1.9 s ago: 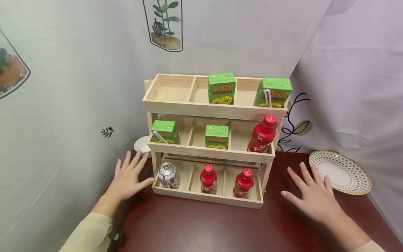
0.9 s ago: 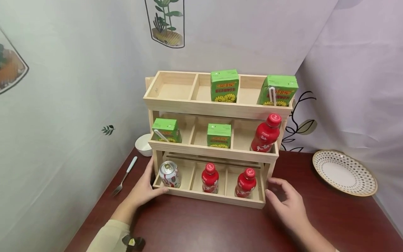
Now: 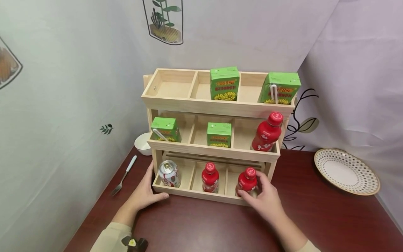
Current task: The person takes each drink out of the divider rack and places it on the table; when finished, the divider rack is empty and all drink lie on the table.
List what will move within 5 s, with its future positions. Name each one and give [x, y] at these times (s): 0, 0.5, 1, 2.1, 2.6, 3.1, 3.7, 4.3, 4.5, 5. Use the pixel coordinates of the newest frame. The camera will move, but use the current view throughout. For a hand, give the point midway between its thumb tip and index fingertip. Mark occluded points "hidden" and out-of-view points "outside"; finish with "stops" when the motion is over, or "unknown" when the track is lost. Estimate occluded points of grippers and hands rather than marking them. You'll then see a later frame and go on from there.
red drink bottle: [247, 181] [247, 182] [247, 182] [264, 183] [272, 186] [287, 188] [287, 183] [287, 178] [287, 177] [286, 172]
right hand: [243, 185] [243, 185] [244, 185] [262, 186] [271, 189] [287, 190] [286, 187] [287, 182] [288, 179] [286, 174]

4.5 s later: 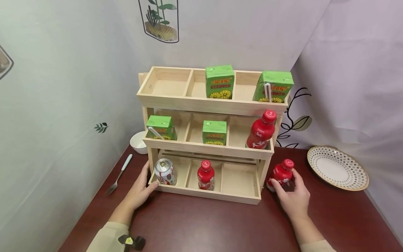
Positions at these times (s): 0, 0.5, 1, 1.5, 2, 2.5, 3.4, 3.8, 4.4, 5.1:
red drink bottle: [281, 174] [280, 169] [279, 161] [278, 155] [277, 151] [277, 147] [276, 145] [277, 142] stops
left hand: [150, 172] [150, 173] [150, 173] [149, 170] [148, 171] [147, 170] [148, 171] [147, 170] [146, 162] [148, 157]
right hand: [281, 176] [280, 171] [278, 164] [276, 156] [274, 151] [273, 147] [269, 152] [276, 150] [278, 172] [218, 184]

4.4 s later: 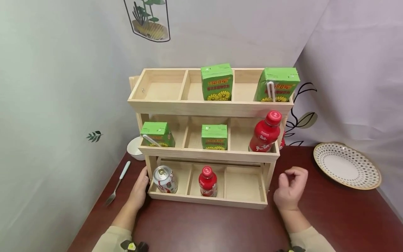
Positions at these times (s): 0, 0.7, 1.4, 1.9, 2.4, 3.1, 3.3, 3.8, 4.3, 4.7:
red drink bottle: [208, 182] [208, 182] [209, 182] [214, 179] [219, 181] [234, 184] [244, 185] [275, 177] [299, 168] [298, 164]
left hand: [144, 170] [146, 163] stops
right hand: [285, 175] [221, 191] [206, 186] [210, 184] [213, 186] [230, 190] [241, 189] [274, 182] [300, 174] [297, 167]

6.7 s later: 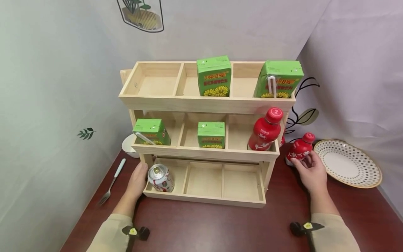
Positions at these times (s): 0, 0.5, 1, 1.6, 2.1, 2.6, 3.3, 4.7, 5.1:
right hand: [298, 154] [298, 150] [297, 152] [298, 157] [303, 164] [289, 171] [222, 186] [158, 183] [156, 182]

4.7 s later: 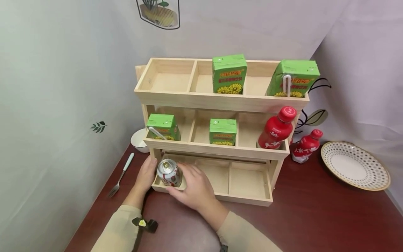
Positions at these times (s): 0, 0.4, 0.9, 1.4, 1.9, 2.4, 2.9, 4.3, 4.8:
silver soda can: [170, 173] [169, 172] [169, 172] [170, 172] [174, 172] [183, 174] [187, 194] [247, 219] [270, 221]
right hand: [168, 177] [165, 177] [164, 178] [166, 178] [167, 176] [175, 178] [180, 196] [241, 223] [266, 225]

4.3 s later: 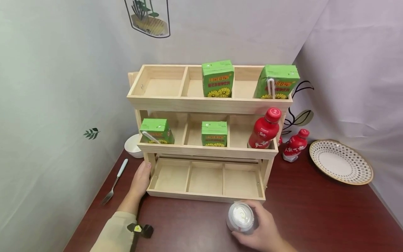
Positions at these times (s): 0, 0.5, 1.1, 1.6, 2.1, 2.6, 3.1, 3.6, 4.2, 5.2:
silver soda can: [241, 218] [263, 218] [282, 212] [285, 195] [285, 181] [281, 166] [280, 160] stops
right hand: [235, 221] [259, 222] [279, 213] [283, 197] [281, 184] [276, 171] [273, 165] [279, 163] [286, 163] [272, 137]

